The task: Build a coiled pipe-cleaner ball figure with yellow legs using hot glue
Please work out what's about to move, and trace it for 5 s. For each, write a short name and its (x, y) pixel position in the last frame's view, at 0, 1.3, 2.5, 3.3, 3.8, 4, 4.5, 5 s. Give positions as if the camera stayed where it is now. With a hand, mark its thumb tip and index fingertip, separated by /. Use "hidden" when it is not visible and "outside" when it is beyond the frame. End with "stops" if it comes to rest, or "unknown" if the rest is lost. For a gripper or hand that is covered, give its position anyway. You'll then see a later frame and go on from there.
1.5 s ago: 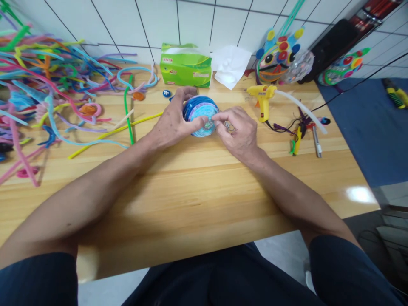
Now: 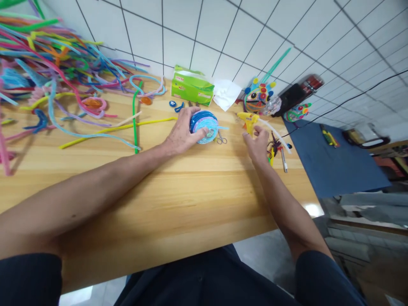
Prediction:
yellow hot glue gun: (249, 120) (249, 129) (240, 131) (241, 130) stops
right hand: (244, 132)/(252, 127) (235, 138)/(235, 135) (225, 139)/(226, 136) stops

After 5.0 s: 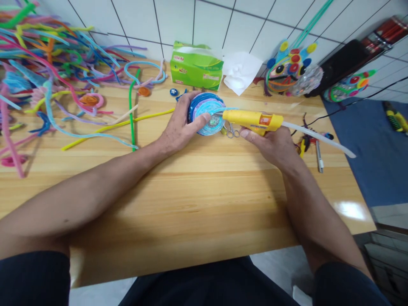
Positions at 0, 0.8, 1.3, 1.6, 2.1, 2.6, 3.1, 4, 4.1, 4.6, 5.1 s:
yellow hot glue gun: (256, 121) (256, 120) (300, 94) (273, 101) (264, 105) stops
right hand: (237, 130)/(240, 124) (237, 130)/(240, 121) (268, 111)/(268, 112) (261, 110)/(263, 110) (262, 123)/(269, 119) (224, 117)/(215, 114) (222, 120)/(215, 119) (220, 121)/(213, 121) stops

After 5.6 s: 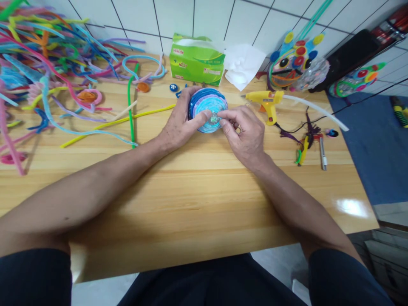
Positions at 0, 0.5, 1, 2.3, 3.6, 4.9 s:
right hand: (221, 119)/(215, 118) (220, 119)/(215, 118) (220, 121)/(215, 119) (209, 135)/(212, 115) (212, 131)/(214, 117) (215, 129)/(215, 114)

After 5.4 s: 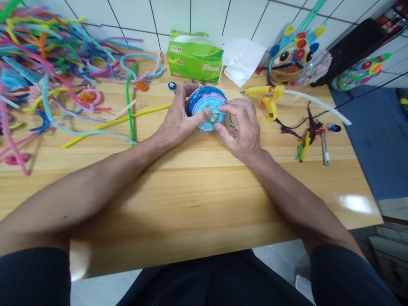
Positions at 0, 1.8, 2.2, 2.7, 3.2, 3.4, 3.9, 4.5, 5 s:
right hand: (215, 126)/(216, 110) (223, 118)/(214, 116) (220, 119)/(215, 116) (223, 117)/(216, 117) (223, 116)/(216, 116) (222, 116)/(215, 115) (219, 117)/(215, 116) (217, 115)/(219, 113) (216, 115)/(218, 112)

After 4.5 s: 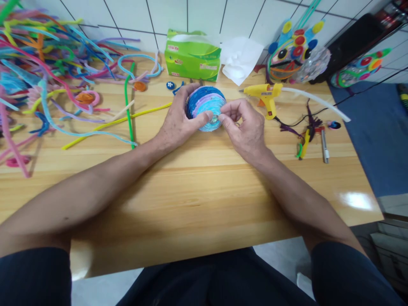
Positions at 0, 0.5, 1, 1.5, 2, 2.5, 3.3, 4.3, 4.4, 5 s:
yellow hot glue gun: (265, 94) (265, 94) (265, 94) (265, 94) (265, 94) (265, 94) (269, 113) (252, 121) stops
left hand: (212, 117)/(200, 88) (212, 116)/(200, 88) (214, 120)/(202, 89) (214, 120)/(202, 89) (212, 117)/(201, 88) (211, 114)/(200, 88) (209, 108)/(198, 86) stops
right hand: (215, 114)/(218, 113) (215, 114)/(216, 111) (217, 120)/(217, 118) (216, 118)/(218, 119) (225, 107)/(231, 117) (261, 117)/(271, 107) (252, 126)/(252, 126) (241, 132)/(241, 126) stops

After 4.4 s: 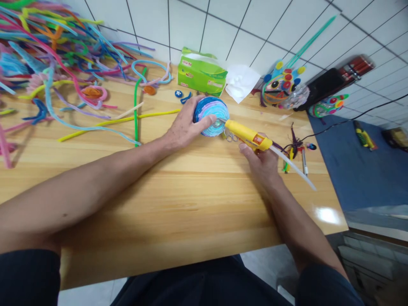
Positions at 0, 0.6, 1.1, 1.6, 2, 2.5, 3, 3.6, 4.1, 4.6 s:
yellow hot glue gun: (250, 136) (250, 135) (250, 135) (250, 136) (251, 135) (249, 135) (250, 136) (259, 114) stops
right hand: (240, 144)/(240, 139) (240, 144)/(240, 139) (240, 144)/(239, 138) (240, 144)/(238, 138) (239, 143)/(240, 136) (239, 144)/(238, 136) (239, 145)/(238, 139) (251, 116)/(254, 118) (247, 138)/(248, 131) (224, 127)/(218, 123)

